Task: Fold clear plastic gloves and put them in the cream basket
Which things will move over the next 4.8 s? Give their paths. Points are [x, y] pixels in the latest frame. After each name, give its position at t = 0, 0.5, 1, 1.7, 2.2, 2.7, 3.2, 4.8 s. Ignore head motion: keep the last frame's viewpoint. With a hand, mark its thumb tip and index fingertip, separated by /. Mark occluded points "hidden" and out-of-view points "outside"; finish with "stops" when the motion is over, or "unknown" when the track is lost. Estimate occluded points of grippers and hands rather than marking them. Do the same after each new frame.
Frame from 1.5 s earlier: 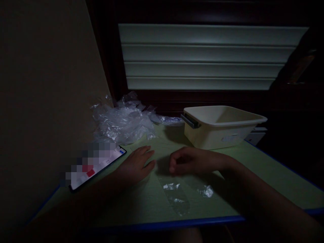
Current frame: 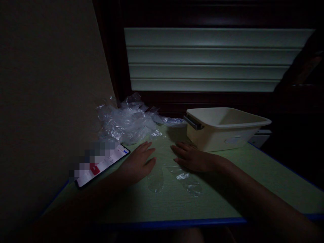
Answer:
clear plastic glove: [167, 163] [166, 159] [165, 160] [163, 160] [162, 160] [162, 158] [162, 157] [168, 163]
left hand: [154, 159]/[155, 150] [154, 164]/[157, 156] [154, 162]/[157, 156] [153, 162]/[151, 167] [154, 158]/[151, 162] [151, 160]/[158, 162] [151, 165]/[154, 169] [151, 163]/[160, 165]
right hand: [175, 159]/[172, 146] [165, 189]/[158, 181] [163, 182]/[160, 187] [163, 158]/[165, 162] [170, 156]/[164, 154] [168, 166]/[161, 169] [166, 168]/[156, 168] [173, 158]/[171, 160]

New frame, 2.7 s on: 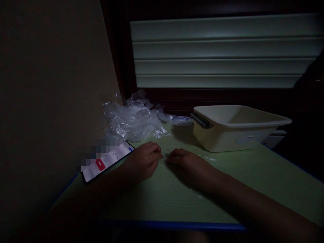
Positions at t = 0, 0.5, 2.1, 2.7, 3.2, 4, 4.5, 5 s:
clear plastic glove: [167, 157] [167, 156] [173, 161] [175, 164] [176, 165] [175, 167] [178, 171] [174, 171]
left hand: [156, 158]/[163, 160] [156, 163]/[159, 167] [156, 161]/[165, 163] [155, 163]/[166, 165] [158, 164]/[166, 167] [167, 172]/[165, 173] [167, 170]/[166, 175] [170, 170]/[166, 176]
right hand: [173, 164]/[166, 168] [171, 166]/[161, 166] [178, 156]/[176, 159] [182, 177]/[180, 177] [188, 198]/[189, 197] [181, 172]/[184, 171] [193, 200]/[182, 172] [177, 190]/[176, 168]

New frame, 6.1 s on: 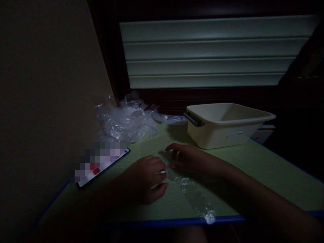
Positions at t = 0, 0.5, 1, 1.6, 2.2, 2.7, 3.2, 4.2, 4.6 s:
left hand: [167, 183]/[167, 182] [167, 184]/[165, 183] [167, 182]/[167, 183] [162, 169]/[161, 171] [157, 191]/[164, 191] [164, 194]/[165, 191] [166, 188]/[164, 190] [167, 183]/[161, 189] [166, 184]/[159, 189]
right hand: [174, 165]/[165, 154] [173, 168]/[171, 173] [180, 164]/[181, 168] [176, 181]/[175, 180] [185, 202]/[184, 208] [182, 194]/[181, 195] [180, 193]/[180, 194] [177, 185]/[179, 187] [176, 179]/[177, 179]

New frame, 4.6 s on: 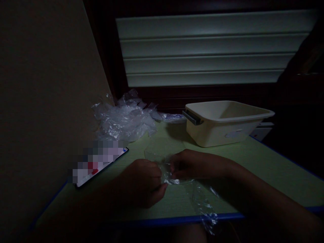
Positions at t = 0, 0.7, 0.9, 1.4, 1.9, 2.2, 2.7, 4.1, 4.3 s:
left hand: [164, 183]/[158, 188] [165, 184]/[165, 183] [165, 184]/[165, 185] [165, 184]/[164, 186] [163, 173]/[163, 176] [163, 181]/[162, 185] [164, 185]/[163, 190] [170, 185]/[163, 184] [170, 184]/[164, 184]
right hand: [175, 178]/[176, 178] [175, 174]/[168, 158] [172, 163]/[168, 158] [167, 157]/[169, 158] [170, 154]/[173, 159] [170, 153]/[171, 158] [185, 196]/[181, 195] [191, 203]/[174, 180] [183, 187]/[178, 182]

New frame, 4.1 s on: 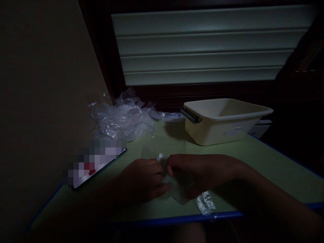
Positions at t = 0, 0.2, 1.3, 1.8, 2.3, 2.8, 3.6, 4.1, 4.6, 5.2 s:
clear plastic glove: [167, 166] [168, 168] [171, 167] [170, 167] [169, 166] [170, 168] [173, 172] [173, 172] [171, 165] [168, 165]
left hand: [169, 185]/[162, 184] [168, 184]/[163, 183] [167, 192]/[160, 190] [167, 192]/[162, 189] [172, 206]/[172, 190] [172, 206]/[172, 190] [172, 209]/[168, 194] [171, 209]/[167, 193] [171, 205]/[169, 191] [168, 186]/[163, 186]
right hand: [190, 203]/[172, 180] [182, 187]/[177, 182] [184, 170]/[181, 167] [180, 175]/[178, 172] [176, 173]/[177, 178] [173, 164]/[176, 171] [166, 162]/[160, 165] [163, 158]/[157, 159] [165, 151]/[163, 149] [167, 156]/[170, 158]

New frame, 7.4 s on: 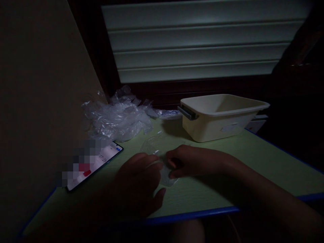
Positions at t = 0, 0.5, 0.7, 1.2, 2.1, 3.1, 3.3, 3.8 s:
clear plastic glove: [162, 159] [161, 161] [161, 161] [159, 157] [167, 172] stops
left hand: [161, 187]/[164, 178] [163, 184]/[157, 186] [161, 184]/[154, 185] [158, 186]/[158, 184] [154, 162]/[155, 165] [145, 153]/[146, 154] [146, 154]/[146, 154] [144, 149]/[142, 138]
right hand: [173, 178]/[177, 172] [173, 179]/[175, 177] [175, 178]/[175, 176] [168, 176]/[165, 180] [170, 166]/[170, 170] [177, 142]/[173, 139] [177, 141]/[172, 140] [178, 134]/[170, 135]

